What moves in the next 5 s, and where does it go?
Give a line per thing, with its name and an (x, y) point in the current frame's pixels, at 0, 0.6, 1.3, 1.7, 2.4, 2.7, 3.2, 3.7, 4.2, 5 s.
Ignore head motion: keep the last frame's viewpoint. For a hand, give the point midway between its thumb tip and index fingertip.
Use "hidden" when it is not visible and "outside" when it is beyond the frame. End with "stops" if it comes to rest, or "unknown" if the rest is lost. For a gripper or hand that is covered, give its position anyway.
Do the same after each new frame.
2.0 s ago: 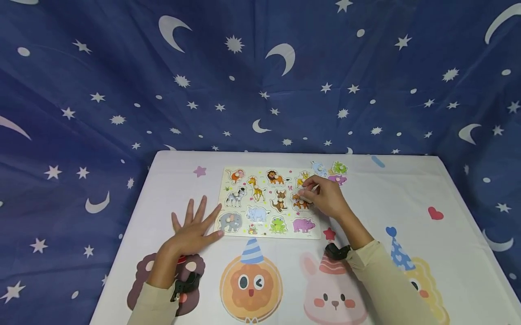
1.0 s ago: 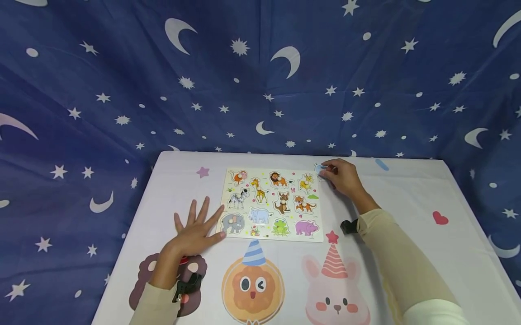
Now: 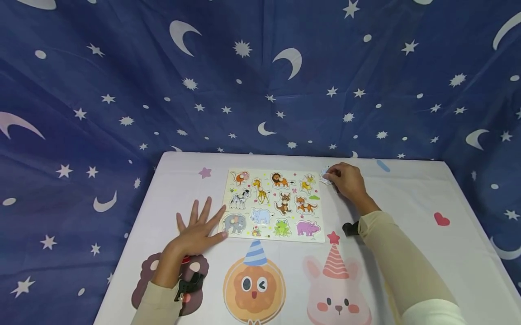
light blue elephant puzzle piece: (327, 176) (325, 182) (297, 194) (282, 202) (261, 215) stops
right hand: (326, 175) (326, 179) (297, 194) (281, 202) (260, 212) (257, 214) (258, 215) (258, 216) (257, 218) (261, 219)

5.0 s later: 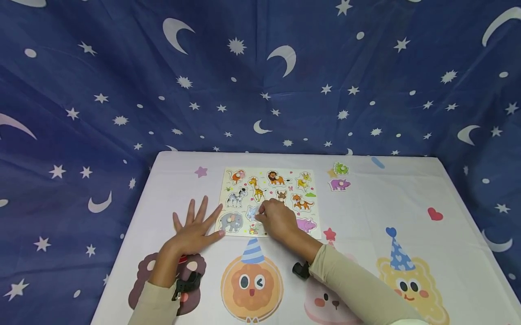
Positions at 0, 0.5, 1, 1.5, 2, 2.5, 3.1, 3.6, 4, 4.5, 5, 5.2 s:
green frog puzzle piece: (341, 169) (341, 169) (341, 169) (341, 169) (341, 169) (340, 168) (340, 169) (338, 169) (332, 174) (321, 186) (306, 204) (302, 208)
right hand: (258, 217) (271, 219) (294, 210) (326, 183) (342, 168) (342, 167) (342, 169) (340, 170) (334, 174) (323, 187) (308, 205) (303, 208)

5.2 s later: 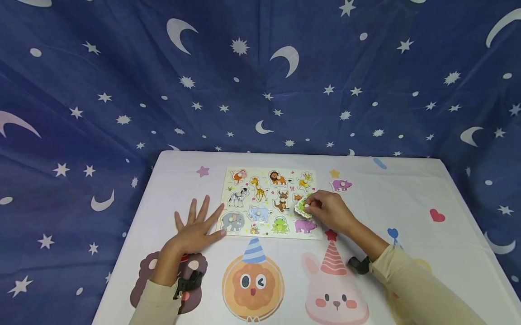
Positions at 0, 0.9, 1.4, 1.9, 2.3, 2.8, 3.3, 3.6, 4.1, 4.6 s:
green frog puzzle piece: (304, 209) (285, 220) (280, 223) stops
right hand: (305, 209) (286, 219) (281, 223) (280, 224) (279, 226) (278, 226) (278, 225) (278, 226) (279, 224) (298, 205)

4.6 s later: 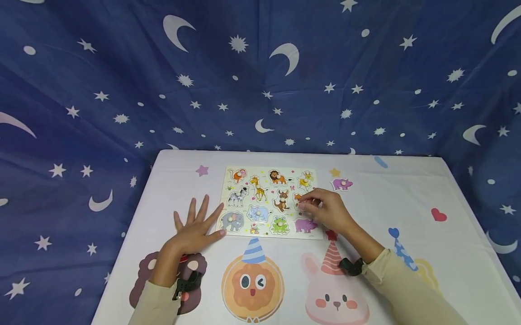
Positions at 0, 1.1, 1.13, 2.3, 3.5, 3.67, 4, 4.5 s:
purple hippo puzzle piece: (343, 184) (343, 184) (343, 184) (342, 183) (325, 206) (319, 210) (310, 221) (306, 224)
right hand: (298, 205) (338, 182) (338, 182) (342, 184) (323, 206) (318, 212) (310, 222) (305, 227)

